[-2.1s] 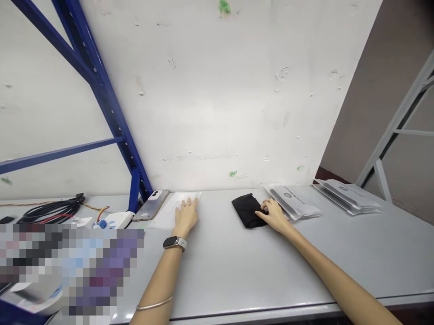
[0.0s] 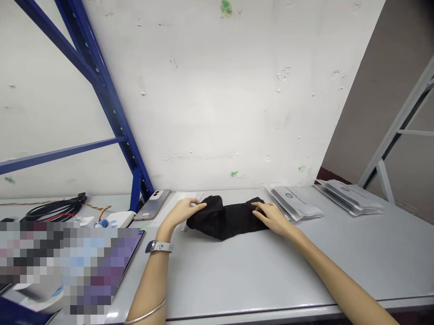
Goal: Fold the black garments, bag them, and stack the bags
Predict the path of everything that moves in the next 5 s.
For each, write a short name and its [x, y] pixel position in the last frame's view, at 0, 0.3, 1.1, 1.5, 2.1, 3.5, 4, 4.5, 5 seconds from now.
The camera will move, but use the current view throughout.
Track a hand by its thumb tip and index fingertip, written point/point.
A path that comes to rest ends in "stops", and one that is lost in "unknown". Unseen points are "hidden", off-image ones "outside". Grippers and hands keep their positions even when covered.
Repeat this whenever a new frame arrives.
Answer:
black garment: [228, 218] [235, 224] hidden [241, 260] [241, 220] [241, 211] [239, 216] [237, 222] [237, 222]
frosted zip bag with logo: [296, 202] [296, 202] [296, 202] [296, 202] [296, 202] [296, 202] [296, 202] [299, 202] [240, 207]
left hand: [207, 205]/[201, 212] [201, 214]/[197, 215] [191, 208]/[199, 209] [212, 220]/[213, 223] [232, 233]/[221, 214] [234, 221]/[226, 205] unknown
right hand: [254, 211]/[250, 206] [263, 208]/[258, 204] [288, 196]/[272, 195] [261, 220]/[260, 226] [247, 220]/[253, 208] unknown

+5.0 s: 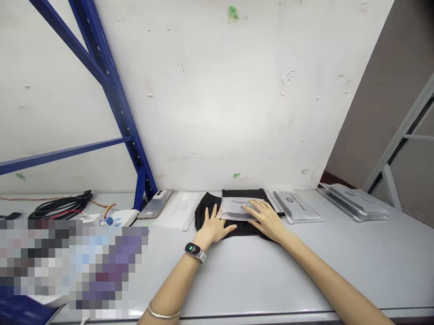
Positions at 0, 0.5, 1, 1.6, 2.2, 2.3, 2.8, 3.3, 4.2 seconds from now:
frosted zip bag with logo: [242, 209] [244, 208] [232, 207] [229, 207] [229, 207] [229, 207] [238, 203] [244, 202] [244, 203]
left hand: [238, 225]/[230, 209] [229, 218]/[216, 201] [241, 222]/[245, 203] [251, 224]/[253, 218] [248, 222]/[249, 226] [249, 221]/[248, 226] [229, 209]/[232, 215] [224, 210]/[229, 215] [231, 212]/[234, 215]
right hand: [252, 217]/[243, 206] [268, 221]/[257, 205] [257, 219]/[253, 218] [257, 219]/[259, 226] [254, 221]/[259, 229] [254, 220]/[258, 229] [266, 211]/[268, 219] [276, 210]/[277, 215] [257, 216]/[257, 222]

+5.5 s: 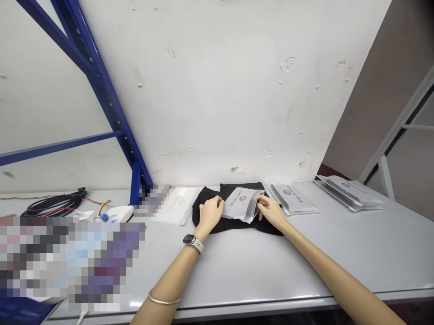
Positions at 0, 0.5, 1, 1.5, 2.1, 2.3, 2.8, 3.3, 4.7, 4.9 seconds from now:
frosted zip bag with logo: [242, 204] [244, 206] [240, 210] [181, 197] [173, 205] [173, 206] [174, 206] [174, 205] [171, 206] [171, 206]
black garment: [250, 207] [252, 206] [252, 207] [254, 208] [254, 209] [255, 209] [254, 209] [254, 208] [243, 201] [239, 203]
left hand: [222, 200]/[224, 205] [228, 202]/[230, 205] [226, 201]/[225, 203] [166, 186]/[168, 186] [186, 198]/[187, 193] [194, 202]/[194, 196] [188, 200]/[186, 194] [195, 200]/[188, 192] [245, 215]/[244, 202] [236, 207]/[227, 212]
right hand: [259, 205]/[252, 202] [256, 206]/[259, 202] [255, 207]/[260, 204] [262, 202]/[265, 200] [264, 201]/[262, 199] [263, 201]/[261, 200] [263, 201]/[261, 200] [262, 201]/[261, 200] [254, 198]/[249, 186] unknown

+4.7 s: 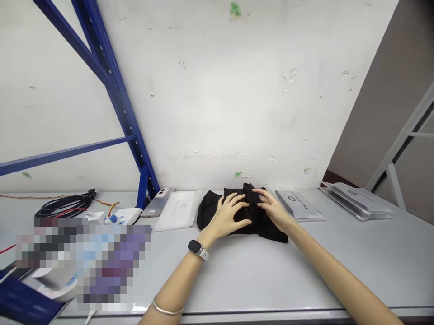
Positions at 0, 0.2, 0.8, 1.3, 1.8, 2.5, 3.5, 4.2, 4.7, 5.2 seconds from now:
black garment: [248, 206] [244, 208] [246, 208] [240, 209] [239, 182] [241, 211] [243, 211] [240, 222] stops
frosted zip bag with logo: [300, 205] [300, 205] [300, 205] [300, 205] [300, 205] [300, 205] [303, 206] [237, 204] [234, 203] [231, 201]
left hand: [250, 221]/[249, 207] [241, 212]/[232, 217] [237, 218]/[239, 215] [214, 199]/[211, 204] [203, 171]/[200, 172] [202, 200]/[209, 203] [231, 217]/[228, 204] [226, 207]/[222, 186] [213, 204]/[218, 199] [243, 216]/[245, 214]

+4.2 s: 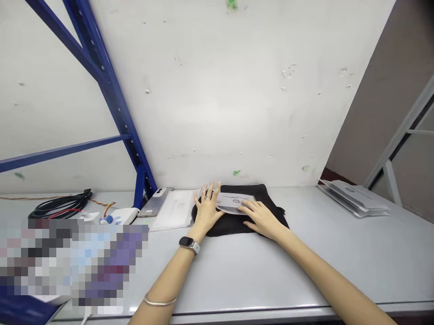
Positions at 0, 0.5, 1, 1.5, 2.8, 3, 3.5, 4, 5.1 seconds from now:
left hand: [224, 206]/[220, 185] [211, 203]/[216, 198] [241, 215]/[243, 213] [223, 203]/[225, 209] [218, 210]/[219, 213] [216, 211]/[217, 213] [212, 211]/[214, 212] [223, 206]/[222, 210] [219, 197]/[218, 204]
right hand: [247, 218]/[240, 210] [253, 212]/[253, 214] [248, 214]/[249, 220] [253, 207]/[252, 211] [252, 209]/[251, 214] [253, 208]/[252, 214] [255, 208]/[253, 213] [252, 211]/[248, 214] [262, 205]/[250, 204]

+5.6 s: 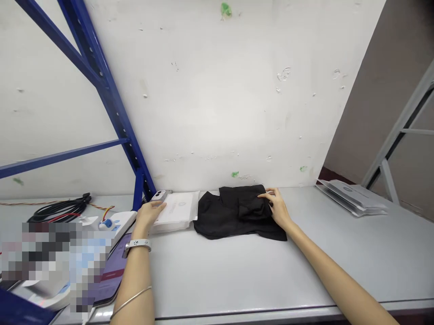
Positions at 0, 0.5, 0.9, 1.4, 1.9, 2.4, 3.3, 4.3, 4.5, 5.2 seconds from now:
black garment: [254, 207] [257, 207] [254, 206] [245, 205] [239, 206] [235, 207] [238, 190] [238, 210] [237, 209] hidden
left hand: [165, 202]/[162, 204] [158, 206]/[163, 199] [206, 195]/[209, 190] [241, 221]/[236, 216] [214, 202]/[219, 185] [200, 197]/[199, 194] [199, 202]/[198, 203] [231, 215]/[230, 204] [232, 214]/[230, 203] unknown
right hand: [267, 201]/[259, 199] [270, 201]/[260, 195] [263, 196]/[255, 190] [263, 202]/[258, 188] [264, 201]/[261, 194] [267, 199]/[265, 195] [286, 192]/[291, 192] [245, 212]/[242, 203] unknown

